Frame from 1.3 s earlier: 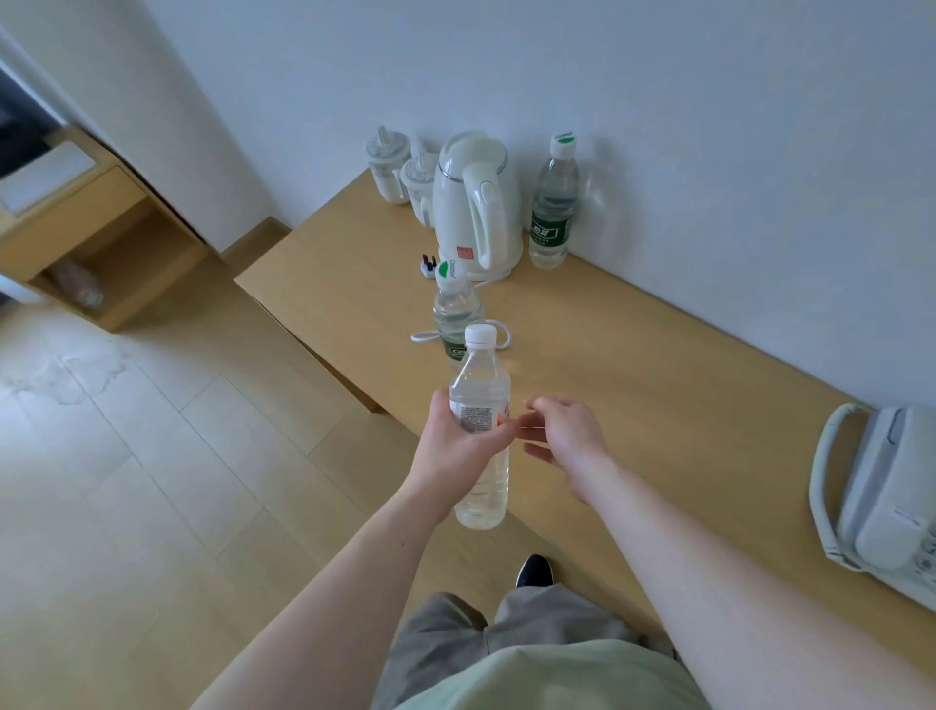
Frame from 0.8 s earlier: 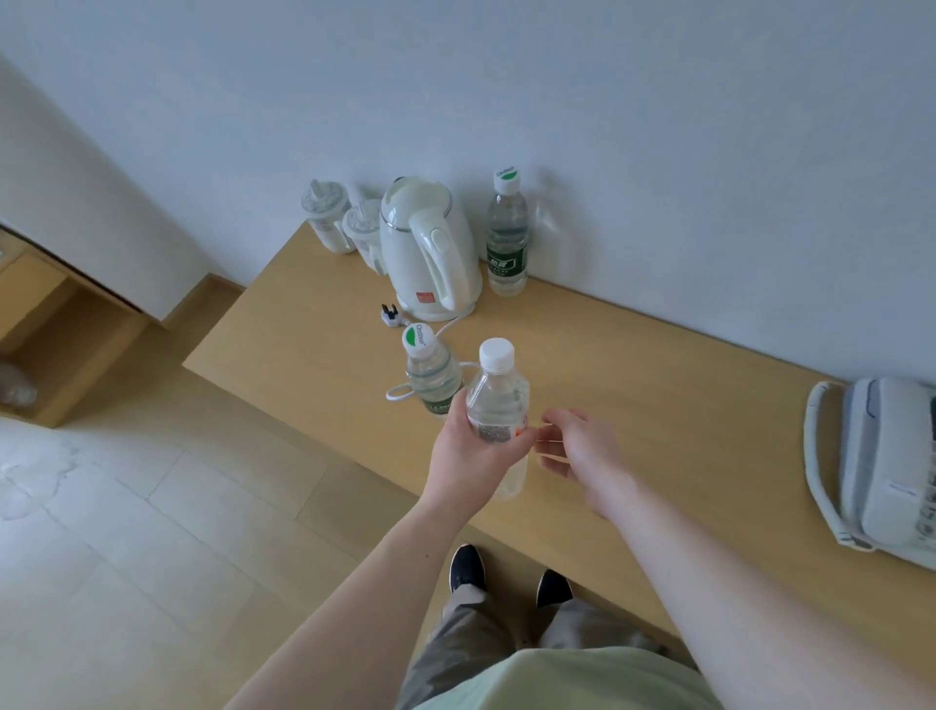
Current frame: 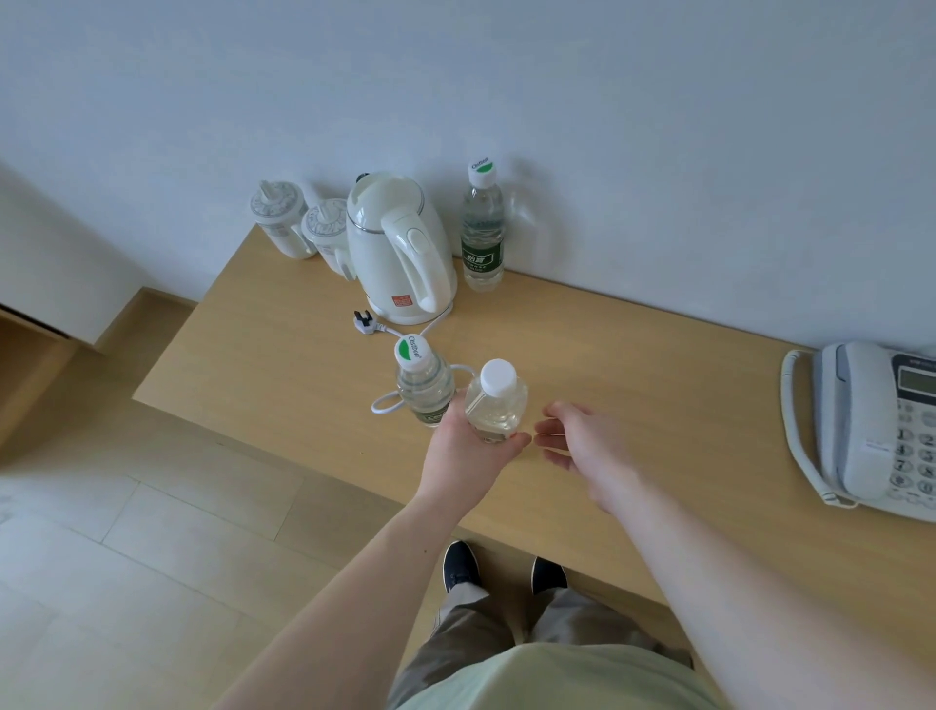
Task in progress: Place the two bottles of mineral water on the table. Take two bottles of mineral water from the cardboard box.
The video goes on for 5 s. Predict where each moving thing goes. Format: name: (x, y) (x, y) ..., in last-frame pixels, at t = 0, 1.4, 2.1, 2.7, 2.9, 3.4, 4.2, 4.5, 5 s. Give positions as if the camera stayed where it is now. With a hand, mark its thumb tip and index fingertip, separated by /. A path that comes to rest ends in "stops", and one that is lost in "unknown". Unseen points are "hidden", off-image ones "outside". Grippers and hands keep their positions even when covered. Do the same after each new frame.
left hand: (527, 437)/(495, 401) (597, 461)/(600, 462) (862, 612)/(861, 615) outside outside outside outside outside unknown
right hand: (550, 409)/(542, 413) (646, 494)/(641, 494) outside outside outside outside outside outside unknown

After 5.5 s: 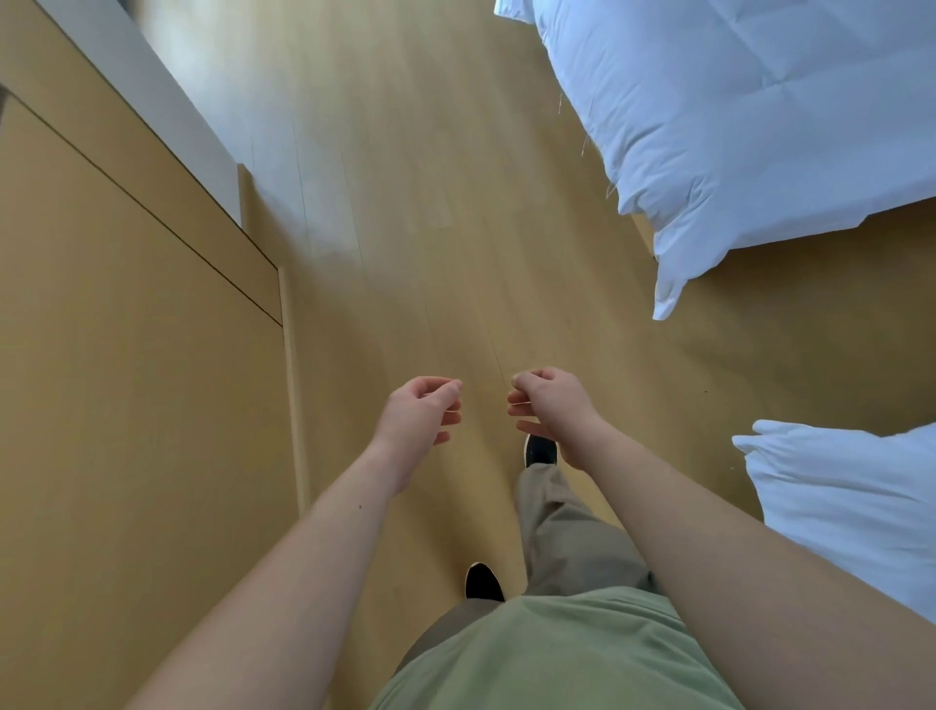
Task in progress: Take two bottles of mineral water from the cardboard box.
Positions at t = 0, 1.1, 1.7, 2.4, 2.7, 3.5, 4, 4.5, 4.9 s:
left hand: (453, 381)/(455, 387) (472, 90)/(471, 101) outside/(435, 11) outside outside outside outside outside outside
right hand: (517, 378)/(512, 383) (526, 90)/(523, 97) outside/(478, 2) outside outside outside outside outside outside

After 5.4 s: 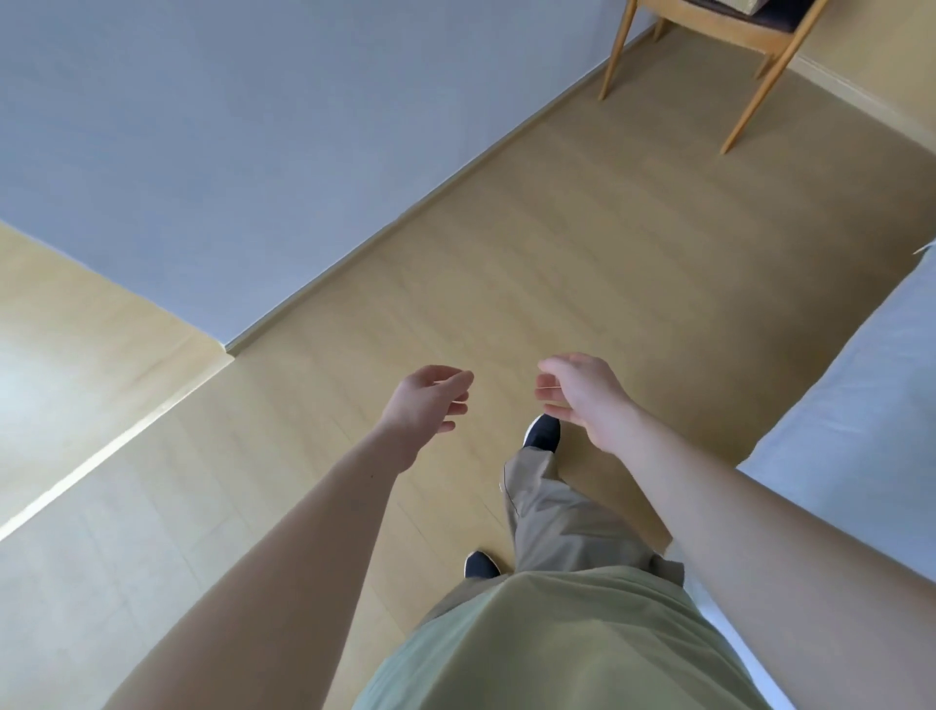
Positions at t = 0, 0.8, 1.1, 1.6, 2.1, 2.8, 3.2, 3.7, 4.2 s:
left hand: (467, 374)/(468, 378) (577, 111)/(572, 123) (591, 44)/(587, 57) outside outside outside outside outside outside
right hand: (545, 365)/(539, 369) (632, 130)/(625, 132) (654, 48)/(648, 46) outside outside outside outside outside outside

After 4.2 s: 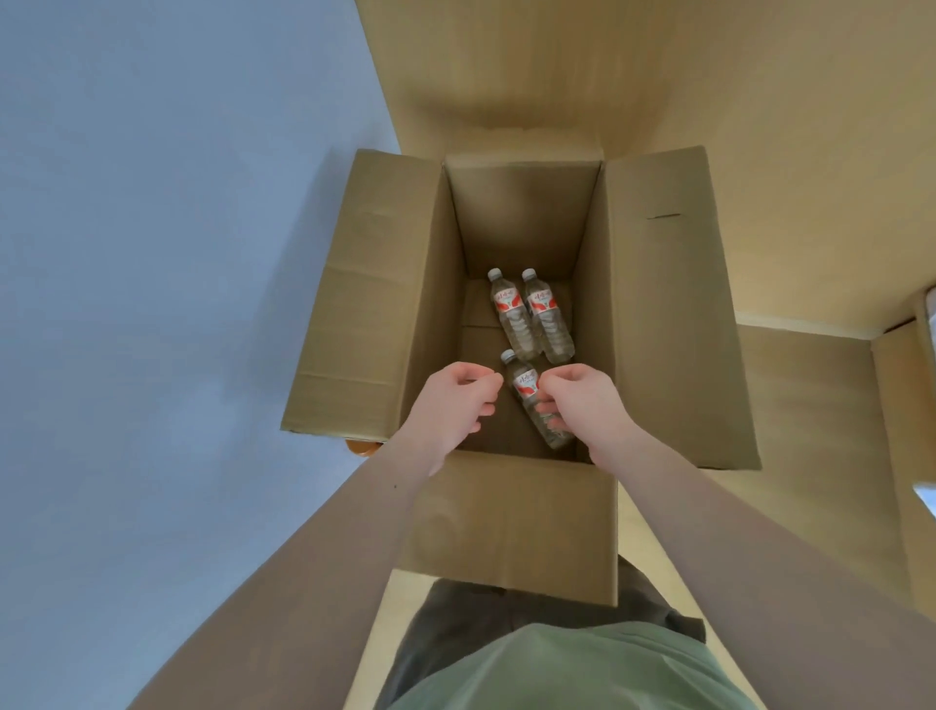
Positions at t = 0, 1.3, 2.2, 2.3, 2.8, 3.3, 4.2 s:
clear water bottle with red label: (534, 397) (529, 383) (535, 396) (536, 396) (539, 373) (530, 342) (434, 338)
left hand: (496, 373)/(498, 374) (500, 366)/(491, 366) (499, 380)/(492, 381) (500, 377)/(494, 377) (497, 355)/(496, 353) (485, 332)/(486, 326) (380, 383)/(382, 376)
right hand: (545, 379)/(539, 378) (508, 382)/(538, 378) (516, 401)/(548, 388) (516, 400)/(547, 388) (515, 372)/(549, 361) (500, 346)/(535, 324) (413, 370)/(431, 324)

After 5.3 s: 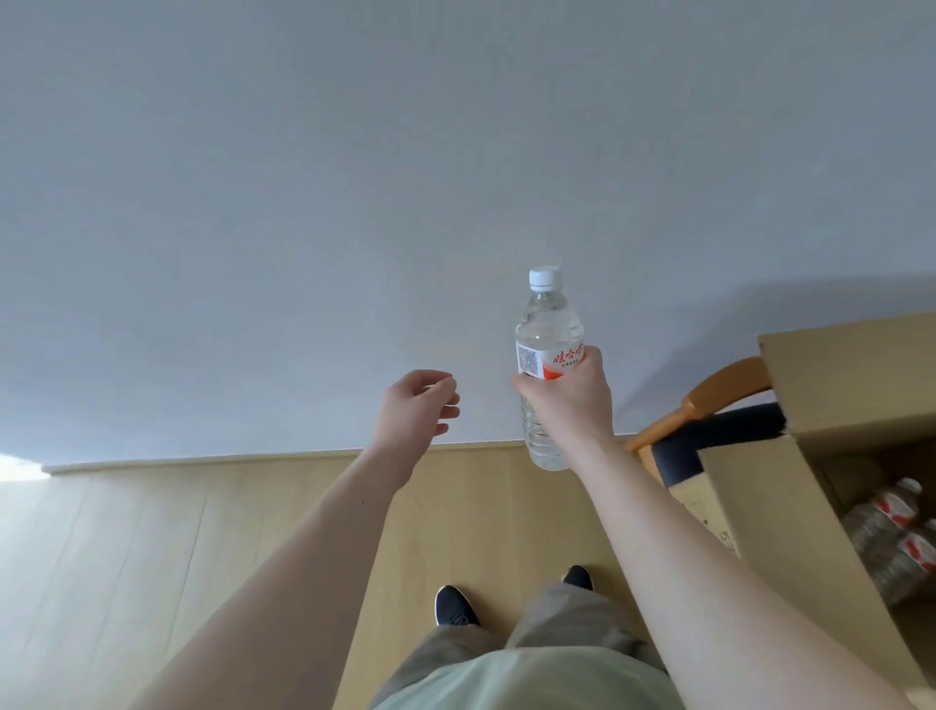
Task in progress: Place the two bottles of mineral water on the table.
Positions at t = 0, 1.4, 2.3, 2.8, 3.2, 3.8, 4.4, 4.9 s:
clear water bottle with red label: (550, 367) (69, 443) outside outside outside outside hidden hidden
left hand: (448, 383)/(454, 382) (14, 544)/(26, 539) outside outside outside outside unknown
right hand: (523, 380)/(555, 360) (43, 476)/(68, 437) outside outside outside outside unknown

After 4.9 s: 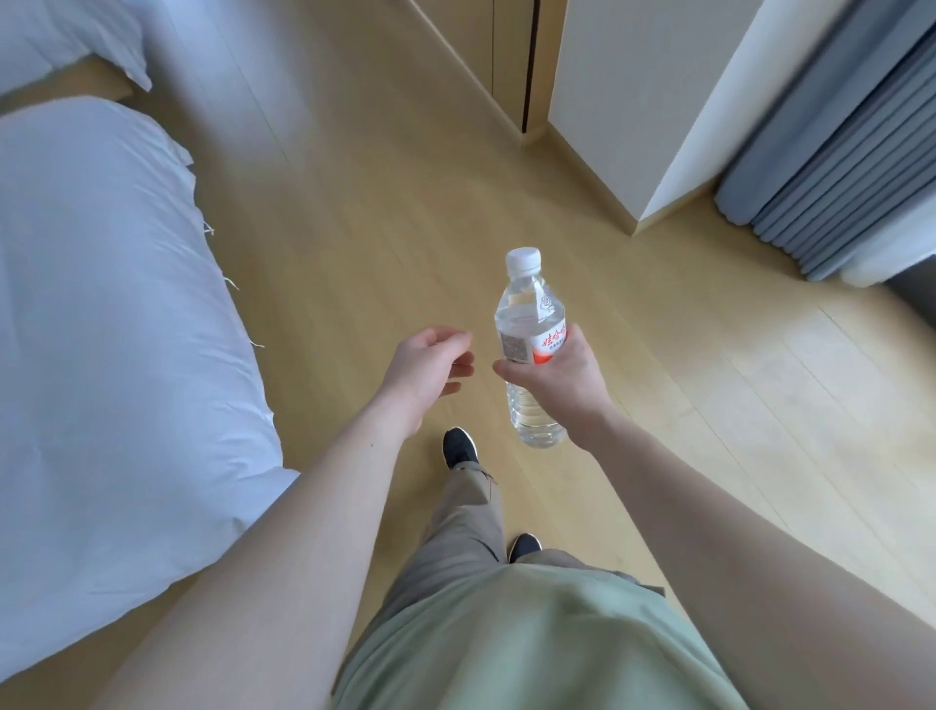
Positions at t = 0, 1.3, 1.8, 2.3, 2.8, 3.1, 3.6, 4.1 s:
clear water bottle with red label: (532, 345) outside outside outside outside outside outside outside
left hand: (467, 334)/(468, 338) (357, 25)/(360, 37) outside outside outside outside outside outside
right hand: (496, 364)/(533, 337) (393, 9)/outside outside outside outside outside outside outside

